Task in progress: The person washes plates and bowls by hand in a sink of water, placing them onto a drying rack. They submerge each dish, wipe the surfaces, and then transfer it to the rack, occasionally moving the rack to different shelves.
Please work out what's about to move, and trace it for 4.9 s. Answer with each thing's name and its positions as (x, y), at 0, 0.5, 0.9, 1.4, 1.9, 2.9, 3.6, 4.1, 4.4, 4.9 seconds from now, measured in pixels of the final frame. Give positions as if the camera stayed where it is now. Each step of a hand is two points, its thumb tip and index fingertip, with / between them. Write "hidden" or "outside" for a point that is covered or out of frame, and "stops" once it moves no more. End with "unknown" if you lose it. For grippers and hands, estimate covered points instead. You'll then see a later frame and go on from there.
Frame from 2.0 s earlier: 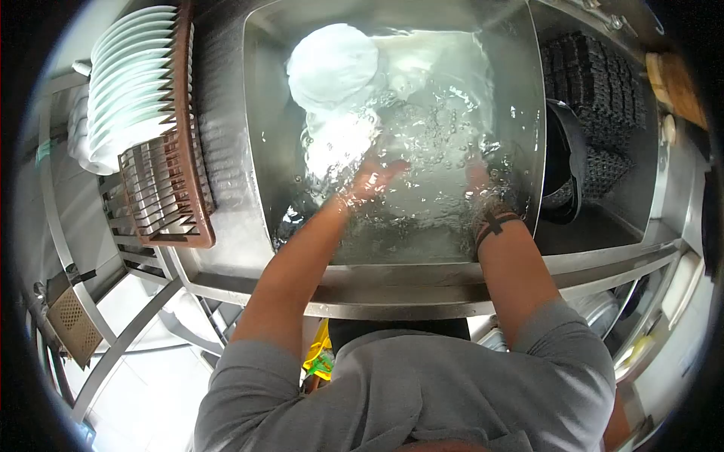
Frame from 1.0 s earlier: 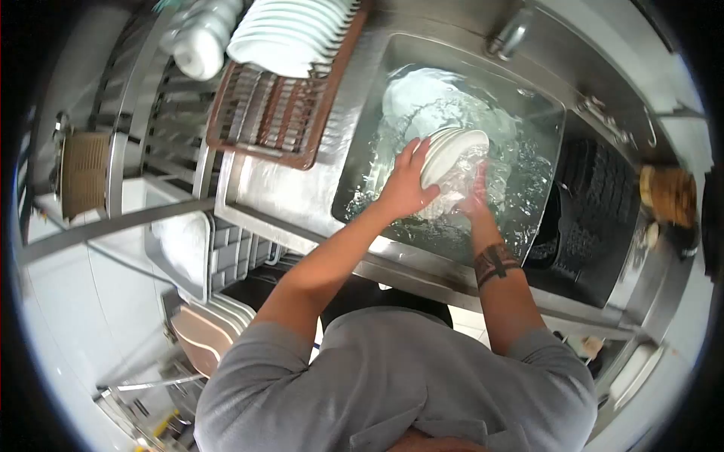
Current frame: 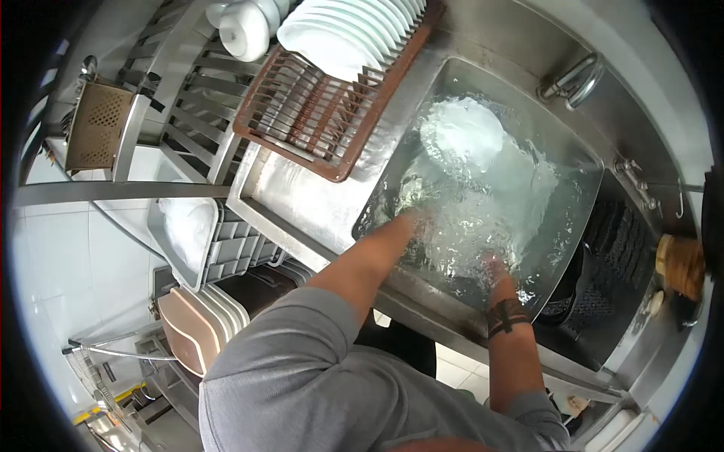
white bowl: (469, 229) (466, 238) (499, 241) (508, 254) (453, 185) (192, 53) (199, 32) (218, 26) (213, 26) (204, 20)
left hand: (428, 223)/(428, 221) (481, 221)/(475, 214) (390, 179)/(394, 160) (358, 213)/(366, 205) (220, 164)/(217, 157) (217, 134)/(219, 148) stops
right hand: (478, 250)/(487, 241) (448, 245)/(456, 229) (502, 252)/(513, 232) (493, 278)/(494, 266) (529, 232)/(525, 177) (198, 32)/(199, 27) (191, 30)/(192, 27) (197, 30)/(198, 28) (198, 27)/(200, 24) (204, 20)/(206, 16)

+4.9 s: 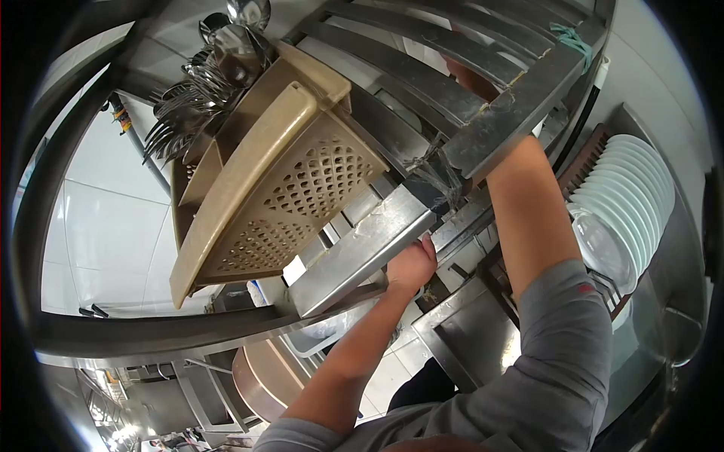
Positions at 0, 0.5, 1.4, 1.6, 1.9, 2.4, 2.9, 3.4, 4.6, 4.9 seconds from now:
white bowl: hidden hidden (575, 384) (575, 384) (569, 366) (563, 365) (569, 375) (576, 429) (480, 124) (461, 100)
left hand: (428, 235)/(419, 248) (426, 235)/(418, 248) (432, 235)/(416, 243) (431, 235)/(415, 244) (419, 233)/(405, 235) (418, 234)/(403, 234) (430, 236)/(413, 243) stops
right hand: (445, 48)/(445, 42) (457, 56)/(457, 51) (615, 386)/(617, 381) (578, 409)/(583, 401) (545, 387)/(548, 387) (527, 363)/(531, 359) (538, 398)/(542, 397) (592, 445)/(596, 439) (479, 77)/(475, 65) (453, 49)/(450, 40)

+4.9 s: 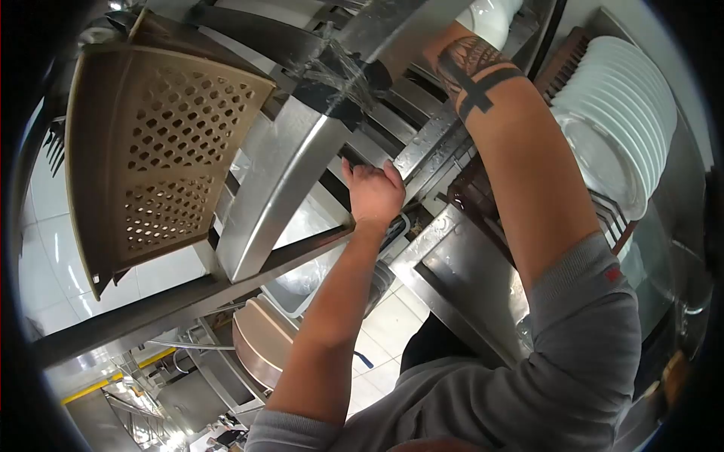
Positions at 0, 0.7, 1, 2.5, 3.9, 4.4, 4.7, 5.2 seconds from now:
white bowl: (402, 11) outside outside hidden hidden hidden hidden hidden
white bowl: hidden hidden hidden (569, 300) (562, 235) (444, 88) (392, 48) (331, 13)
right hand: outside outside outside (533, 302)/(535, 303) (647, 282)/(639, 236) outside outside (370, 1)/outside

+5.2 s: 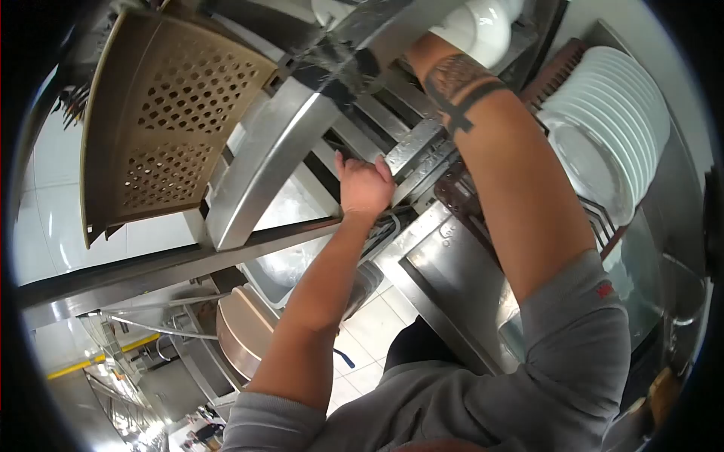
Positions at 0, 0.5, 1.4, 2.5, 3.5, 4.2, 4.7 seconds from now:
white bowl: (337, 11) (342, 11) (385, 23) stops
white bowl: hidden hidden (564, 316) (555, 334) (422, 92) (378, 59) (357, 45)
right hand: (375, 3)/outside (361, 1)/outside (540, 315)/(544, 313) (558, 360)/(558, 360) (476, 62)/(462, 49) (368, 23)/(361, 26) (630, 297)/(626, 282)

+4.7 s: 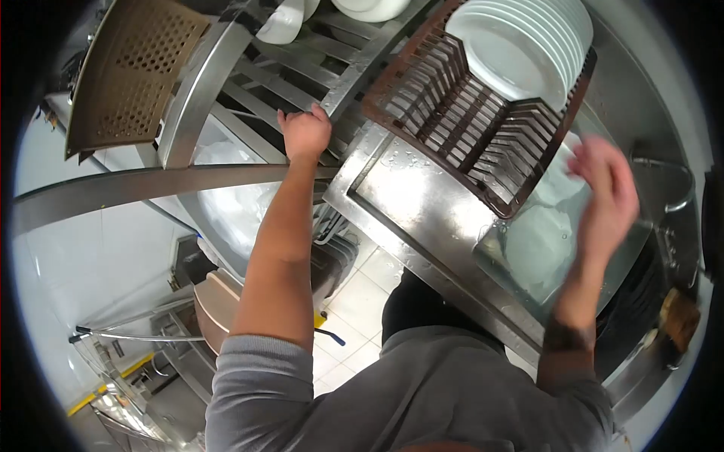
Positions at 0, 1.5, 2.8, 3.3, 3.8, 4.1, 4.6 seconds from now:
white bowl: (540, 251) (537, 253) (290, 46) (279, 39) (269, 32) stops
white bowl: hidden hidden hidden hidden (558, 241) (546, 241) (539, 238)
right hand: (586, 145)/(577, 134) (536, 269)/(542, 266) (295, 27)/(297, 27) (276, 21)/(283, 20) (573, 192)/(565, 206) (538, 256)/(547, 257) (494, 245)/(496, 240)

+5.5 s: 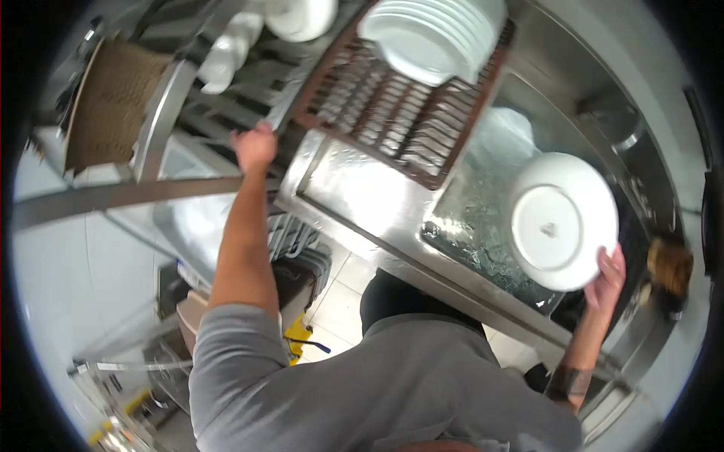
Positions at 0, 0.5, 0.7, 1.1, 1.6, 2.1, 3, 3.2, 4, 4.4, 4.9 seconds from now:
white bowl: (562, 221) (314, 78) (231, 83) (223, 89) (215, 94) (207, 79) stops
stack of small white plates: (501, 138) (501, 138) (501, 138) (501, 138) (501, 138) (501, 138) (507, 140) (508, 163) (519, 227) stops
left hand: (265, 127)/(260, 135) (265, 121)/(261, 137) (263, 122)/(259, 136) (272, 130)/(261, 121) (277, 133)/(268, 130) (261, 125)/(258, 131) (494, 175)/(487, 166) (483, 147)/(484, 146) (516, 237)/(509, 192) (517, 217)/(522, 201) (521, 205)/(515, 199)
right hand: (602, 244)/(599, 224) (374, 56)/(361, 48) (241, 56)/(240, 51) (204, 84)/(204, 80) (212, 88)/(221, 84) (519, 189)/(526, 188) (509, 158)/(512, 152) (511, 192)/(515, 178) (517, 214)/(504, 206) (521, 215)/(505, 206) (529, 214)/(511, 201)

